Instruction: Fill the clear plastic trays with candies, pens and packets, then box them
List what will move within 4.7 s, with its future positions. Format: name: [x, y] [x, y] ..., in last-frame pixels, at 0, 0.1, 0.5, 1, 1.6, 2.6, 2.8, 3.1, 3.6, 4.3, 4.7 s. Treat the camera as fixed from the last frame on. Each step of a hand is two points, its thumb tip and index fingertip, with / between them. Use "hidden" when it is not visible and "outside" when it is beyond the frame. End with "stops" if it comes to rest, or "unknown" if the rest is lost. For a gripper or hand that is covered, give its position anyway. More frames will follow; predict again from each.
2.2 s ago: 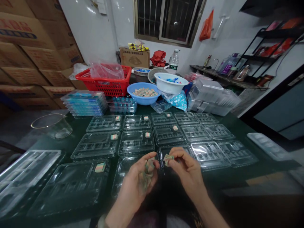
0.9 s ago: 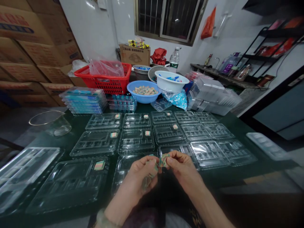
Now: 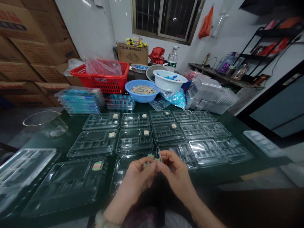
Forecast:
handful of striped candies: [146, 179] [145, 183] [146, 186] hidden hidden [147, 170] [148, 172] [148, 178] [147, 183] stops
small stack of striped candies: [157, 161] [158, 165] [158, 167] [173, 164] [183, 146] stops
left hand: [156, 162]/[157, 165] [155, 161]/[156, 167] [156, 163]/[157, 172] [164, 166]/[165, 173] [158, 162]/[160, 166] [149, 156]/[154, 154] [150, 157]/[154, 153] [148, 158]/[155, 156] [144, 156]/[158, 160] [149, 158]/[156, 164] [152, 160]/[156, 164]
right hand: [160, 165]/[160, 157] [158, 173]/[158, 158] [160, 172]/[158, 165] [177, 161]/[176, 160] [185, 145]/[184, 147] [188, 149]/[180, 147] [181, 151]/[175, 147] [155, 168]/[152, 164] [156, 171]/[149, 166] [158, 171]/[158, 168] [157, 171]/[157, 169]

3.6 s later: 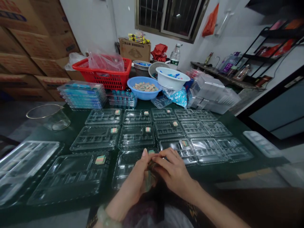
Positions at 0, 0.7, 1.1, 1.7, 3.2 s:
left hand: [147, 151]/[160, 156] [152, 153]/[159, 159] [155, 156]/[158, 160] [157, 160]/[157, 159] [154, 158]/[156, 168]
right hand: [158, 166]/[152, 161] [161, 166]/[161, 163] [160, 166]/[160, 163] [165, 162]/[165, 157] [158, 171]/[153, 162]

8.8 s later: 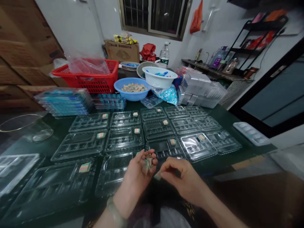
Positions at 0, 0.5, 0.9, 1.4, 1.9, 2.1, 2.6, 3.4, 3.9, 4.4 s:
handful of striped candies: [146, 164] [139, 158] [132, 158] [134, 157] [138, 160] [140, 163] [138, 169] [143, 163] stops
small stack of striped candies: hidden hidden hidden hidden [139, 168] [140, 166] [144, 162] [150, 157] hidden hidden
left hand: [147, 151]/[152, 151] [133, 148]/[140, 145] [122, 150]/[134, 145] [125, 148]/[137, 145] [132, 147]/[143, 148] [135, 147]/[149, 150] [135, 147]/[150, 152] [141, 153]/[146, 150] [145, 154]/[149, 150] [141, 149]/[152, 151]
right hand: [164, 171]/[164, 175] [145, 168]/[143, 168] [138, 168]/[138, 158] [139, 170]/[138, 169] [147, 167]/[144, 164] [147, 169]/[141, 172] [143, 170]/[142, 170] [155, 160]/[156, 158] [149, 173]/[148, 172] [149, 173]/[149, 174]

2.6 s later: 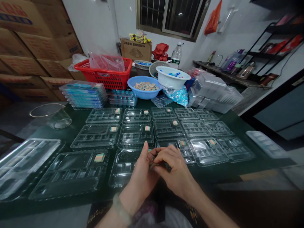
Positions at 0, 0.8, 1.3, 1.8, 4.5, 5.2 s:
handful of striped candies: [152, 164] [156, 159] [158, 158] [158, 158] hidden hidden
small stack of striped candies: [163, 158] [169, 154] hidden hidden [201, 120] [201, 120]
left hand: [149, 143]/[164, 149] [154, 149]/[159, 147] [158, 151]/[162, 147] [156, 146]/[165, 149] unknown
right hand: [156, 166]/[156, 166] [170, 158]/[171, 156] [162, 169]/[162, 168] [162, 170]/[162, 171] [201, 117]/[203, 119] [202, 120]/[203, 121]

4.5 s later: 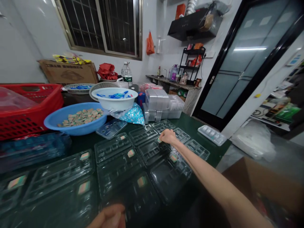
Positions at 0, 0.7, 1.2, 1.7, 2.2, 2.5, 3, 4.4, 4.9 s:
right hand: [159, 136]/[162, 137] [161, 139]/[163, 139] [144, 168]/[140, 163] outside outside outside outside outside outside

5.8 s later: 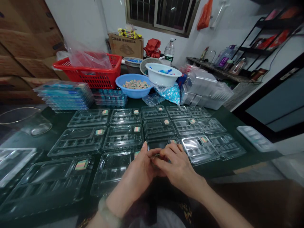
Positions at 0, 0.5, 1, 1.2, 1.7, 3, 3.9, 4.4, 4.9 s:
small stack of striped candies: hidden hidden hidden hidden [158, 159] [202, 135] [183, 105] stops
left hand: [149, 144]/[166, 151] [148, 144]/[164, 150] [150, 146]/[161, 149] [149, 145]/[161, 148] [157, 150]/[165, 150] [204, 136]/[201, 137] [185, 103]/[182, 103] [185, 104]/[181, 104] [183, 107]/[182, 105]
right hand: [159, 164]/[154, 162] [158, 164]/[156, 167] [158, 162]/[152, 161] [157, 163]/[151, 162] [161, 161]/[161, 159] [205, 135]/[202, 136] unknown

